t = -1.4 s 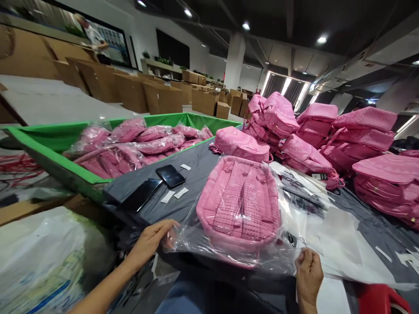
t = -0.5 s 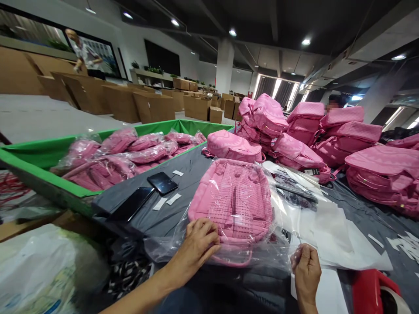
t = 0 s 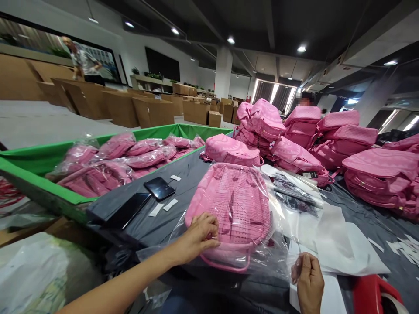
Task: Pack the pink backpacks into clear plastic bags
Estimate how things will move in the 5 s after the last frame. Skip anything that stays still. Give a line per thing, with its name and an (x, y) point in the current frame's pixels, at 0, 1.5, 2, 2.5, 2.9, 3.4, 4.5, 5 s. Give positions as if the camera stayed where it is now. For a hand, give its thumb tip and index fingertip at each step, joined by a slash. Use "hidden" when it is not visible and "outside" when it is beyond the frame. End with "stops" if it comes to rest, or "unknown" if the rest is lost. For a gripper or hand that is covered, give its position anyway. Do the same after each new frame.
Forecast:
left hand: (219, 243)/(214, 245) (222, 235)/(221, 243) (220, 235)/(219, 239) unknown
right hand: (305, 253)/(300, 257) (377, 282)/(374, 278) unknown

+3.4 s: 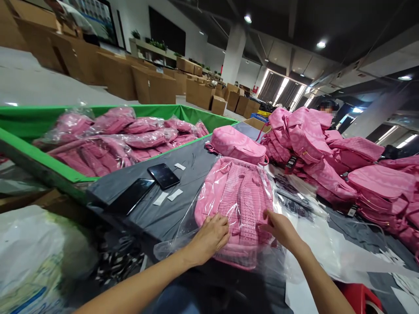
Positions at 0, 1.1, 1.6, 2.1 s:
pink backpack: (237, 206) (239, 205) (233, 204) (228, 205)
clear plastic bag: (234, 216) (237, 216) (231, 214) (225, 215)
left hand: (229, 234)/(225, 241) (205, 225)/(202, 231) (203, 223)/(203, 225) (198, 222)/(201, 224)
right hand: (258, 231)/(259, 227) (322, 260)/(327, 248) outside outside

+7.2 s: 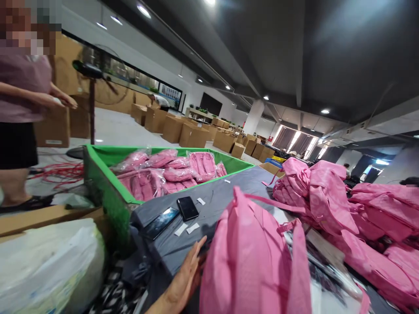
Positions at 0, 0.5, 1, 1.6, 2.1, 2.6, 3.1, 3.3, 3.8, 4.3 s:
pink backpack: hidden (234, 250) (229, 234) (233, 228) (237, 248) (239, 247) (236, 237) (239, 239) (236, 257) (234, 242)
left hand: (197, 247)/(209, 242) (195, 235)/(195, 230) (209, 201)/(206, 204) (218, 196)/(213, 198) (227, 194)/(224, 202) (240, 208)/(234, 205) (275, 228)/(279, 227) (271, 232)/(272, 236) unknown

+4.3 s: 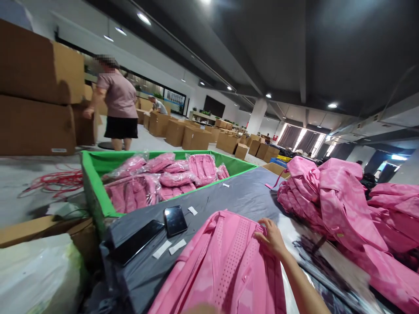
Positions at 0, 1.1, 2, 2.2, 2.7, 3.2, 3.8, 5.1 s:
pink backpack: (226, 269) outside (234, 279) (230, 274) (227, 262) outside (228, 297) outside
left hand: (227, 295)/(227, 282) (228, 252)/(230, 253) (250, 266)/(245, 237) (250, 264)/(248, 240) (250, 256)/(246, 237) (244, 280)/(242, 276) outside (226, 306)/(224, 269)
right hand: (255, 232)/(258, 224) (258, 272)/(254, 260) (268, 250)/(264, 239) (264, 253)/(263, 242) (262, 240)/(262, 237) (239, 278)/(239, 264) outside (252, 293)/(256, 273)

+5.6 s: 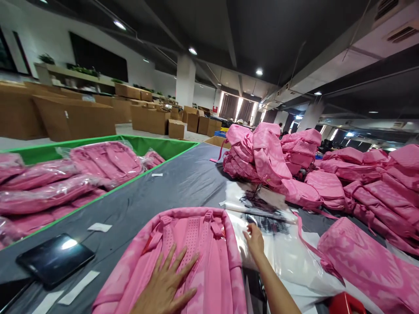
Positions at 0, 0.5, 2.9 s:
pink backpack: (180, 275) (181, 277) outside
clear plastic bag: (278, 249) (261, 243) outside
left hand: (193, 288)/(196, 256) (195, 288)/(197, 255) (108, 293)/(124, 282)
right hand: (243, 234)/(241, 233) (267, 204)/(269, 213) unknown

